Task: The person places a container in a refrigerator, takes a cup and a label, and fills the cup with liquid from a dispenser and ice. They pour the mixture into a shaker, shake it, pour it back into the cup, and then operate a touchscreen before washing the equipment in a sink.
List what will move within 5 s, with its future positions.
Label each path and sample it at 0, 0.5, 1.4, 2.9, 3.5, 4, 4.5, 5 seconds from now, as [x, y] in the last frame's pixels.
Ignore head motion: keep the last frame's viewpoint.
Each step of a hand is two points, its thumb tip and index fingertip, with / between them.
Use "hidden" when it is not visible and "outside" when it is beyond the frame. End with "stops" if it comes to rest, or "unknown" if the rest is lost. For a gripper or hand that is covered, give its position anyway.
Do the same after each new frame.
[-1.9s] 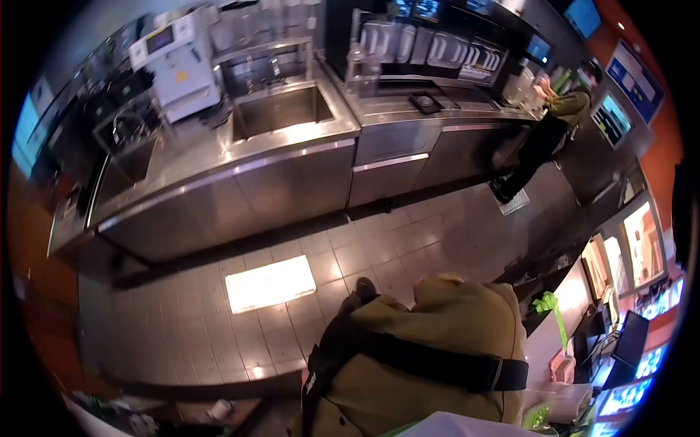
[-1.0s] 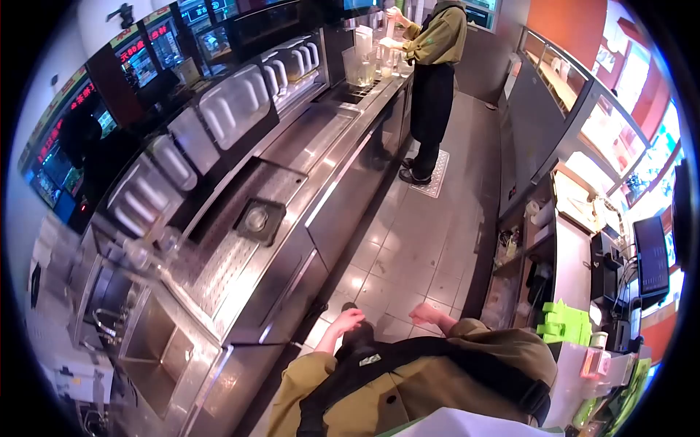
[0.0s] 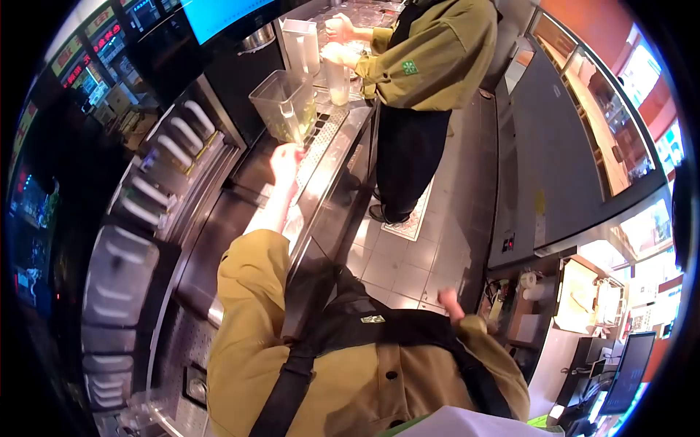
clear square blender jar with green fruit: [285, 107] [284, 97] [301, 209] outside [429, 384] [517, 219] [511, 120] [458, 71]
left hand: [297, 150]/[298, 147] [285, 95]/[285, 105] [307, 239]/[278, 241] outside [391, 420]/[392, 388] [504, 218]/[501, 199] [509, 113]/[505, 114] [466, 67]/[454, 68]
right hand: [437, 295]/[438, 298] [377, 196]/[377, 198] [352, 205]/[356, 205] outside [490, 387]/[484, 379] [555, 235]/[552, 231] [563, 159]/[559, 160] [473, 48]/[470, 51]

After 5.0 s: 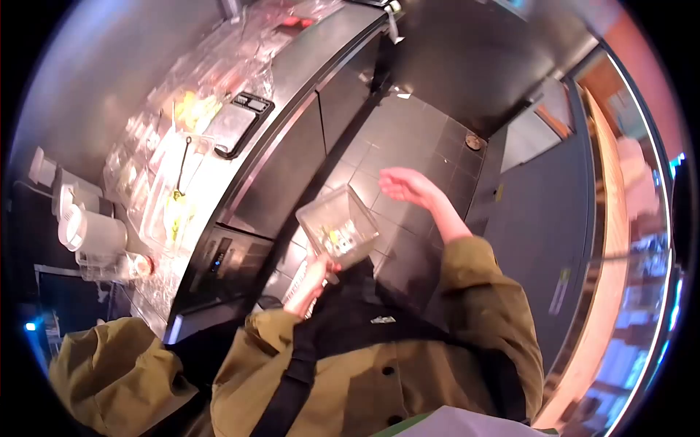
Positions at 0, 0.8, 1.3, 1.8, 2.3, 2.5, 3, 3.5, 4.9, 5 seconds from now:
clear square blender jar with green fruit: [339, 226] [346, 152] [357, 116] [366, 103] [354, 95] [345, 82] [323, 89] hidden hidden hidden
steel refrigerator door: [350, 93] [353, 79] [405, 82] [421, 81] [426, 93] [423, 93] [422, 92] [376, 71] hidden hidden
left hand: [330, 257]/[315, 239] [343, 161]/[347, 163] [367, 121]/[350, 127] [365, 112]/[353, 107] [355, 102]/[345, 100] [348, 89]/[346, 88] [312, 84]/[314, 87] [402, 34]/[403, 34] outside outside
right hand: [393, 173]/[385, 175] [338, 77]/[336, 77] [449, 73]/[451, 79] [466, 55]/[467, 59] [475, 58]/[475, 61] [473, 60]/[474, 62] [467, 63]/[468, 67] [399, 78]/[396, 80] outside outside

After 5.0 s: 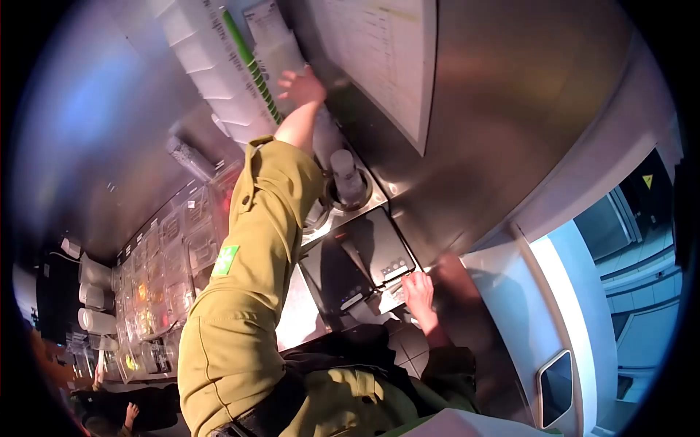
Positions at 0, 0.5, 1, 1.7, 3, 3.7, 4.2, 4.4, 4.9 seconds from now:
steel refrigerator door: hidden hidden hidden [362, 313] [362, 313] [362, 313] [267, 382] [301, 411] [370, 387]
tall frosted plastic cup with logo: hidden hidden hidden [159, 363] [130, 375] [171, 345] stops
white and yellow order label: [394, 295] [391, 296] [412, 263] [238, 340] [172, 380] [209, 334] hidden hidden hidden
clear rectangular tub with avocado and spoon: [131, 362] [131, 362] [131, 362] [131, 362] [131, 362] [128, 372] [167, 419] [219, 421] [312, 353]
left hand: [310, 70]/[300, 66] [318, 36]/[310, 34] [351, 113]/[321, 85] [186, 398]/[172, 386] [151, 396]/[158, 398] [133, 385]/[134, 386] [176, 432]/[177, 436] [225, 436]/[223, 436] [313, 365]/[313, 366]
right hand: [405, 282]/[405, 279] [404, 282]/[404, 279] [402, 292]/[401, 286] [198, 376]/[195, 351] [142, 390]/[139, 368] [227, 368]/[236, 368] [248, 394]/[253, 394] outside/[310, 434] outside/[414, 429]

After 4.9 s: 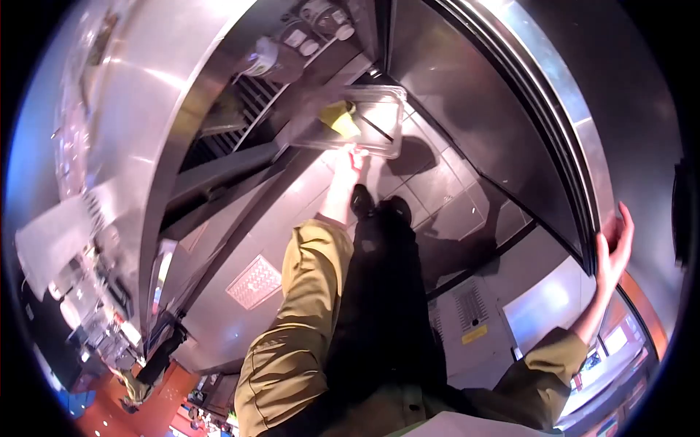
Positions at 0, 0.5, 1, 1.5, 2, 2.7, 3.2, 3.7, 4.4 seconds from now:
steel refrigerator door: [509, 131] [498, 118] [380, 128] [323, 94] stops
tall frosted plastic cup with logo: [53, 240] [53, 240] [53, 240] [53, 240] [53, 240] [54, 235] [48, 344] [74, 357] hidden
white and yellow order label: hidden hidden hidden hidden hidden hidden [56, 311] [90, 344] [41, 110]
clear rectangular tub with avocado and spoon: [345, 120] [285, 85] hidden hidden hidden hidden hidden hidden hidden
empty clear plastic cup: [111, 246] [111, 246] [111, 246] [94, 261] hidden hidden hidden hidden hidden
left hand: [354, 145]/[354, 148] [316, 114]/[320, 113] [123, 340]/[122, 339] [70, 303]/[72, 301] unknown
right hand: [605, 235]/[622, 206] [570, 271]/[596, 245] [268, 307]/[275, 285] [167, 340]/[158, 294] unknown

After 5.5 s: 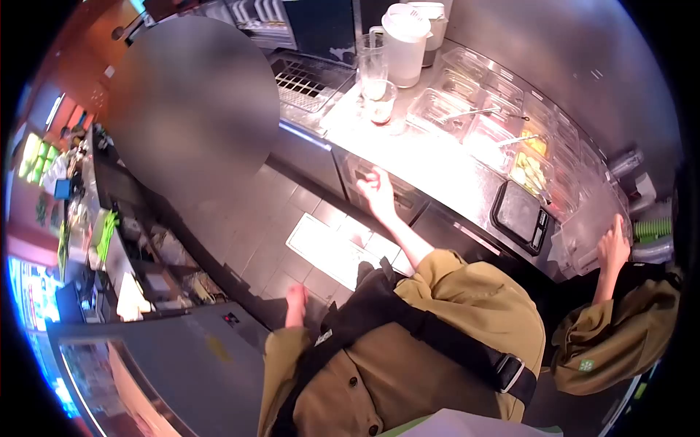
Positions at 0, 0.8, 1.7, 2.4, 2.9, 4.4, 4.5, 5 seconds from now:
short clear plastic cup with sticker: [380, 102] [442, 182] [511, 367] [524, 341] [503, 251] hidden hidden hidden
steel refrigerator door: [465, 246] hidden [474, 250] [459, 286] [434, 276] [455, 271] [455, 271] hidden
left hand: [304, 286]/[305, 291] [424, 171]/[429, 165] [535, 268]/[532, 266] [478, 321]/[472, 318] [430, 331]/[420, 318] [348, 346]/[343, 349] [324, 349]/[321, 353] [252, 300]/[256, 306]
right hand: [359, 186]/[373, 169] [428, 177]/[463, 174] [493, 370]/[523, 356] [511, 341]/[539, 339] [496, 248]/[510, 249] [462, 262]/[465, 251] [413, 243]/[414, 233] [208, 196]/[204, 185]

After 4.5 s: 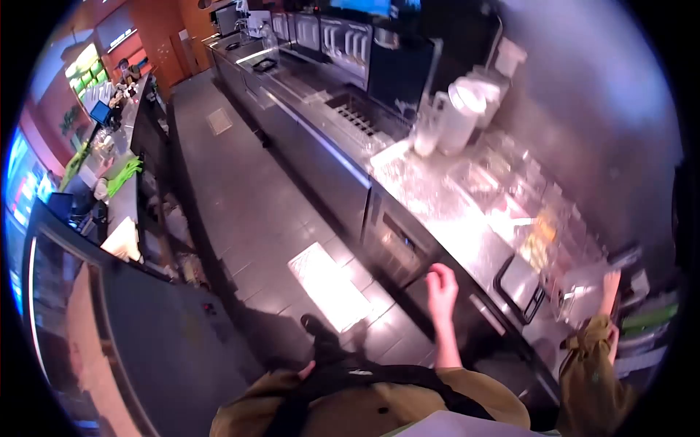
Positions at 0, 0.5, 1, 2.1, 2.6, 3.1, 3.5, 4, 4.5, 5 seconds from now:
clear plastic shaker cup: hidden hidden hidden hidden [252, 49] [247, 47] [246, 43] [217, 84] [221, 120] [270, 96]
left hand: [299, 365]/[294, 369] [246, 294]/[246, 302] [238, 185]/[237, 192] [207, 121]/[206, 125] [245, 51]/[250, 54] [245, 44]/[249, 46] [243, 40]/[251, 41] [223, 76]/[219, 86] [227, 113]/[220, 124] [267, 85]/[284, 84]
right hand: [428, 276]/[431, 269] [258, 176]/[257, 166] [344, 4]/[352, 0] [265, 38]/[269, 37] [254, 43]/[261, 42] [257, 49]/[262, 49] [254, 53]/[262, 53] [205, 128]/[207, 136] [195, 160]/[192, 160] [266, 102]/[278, 107]

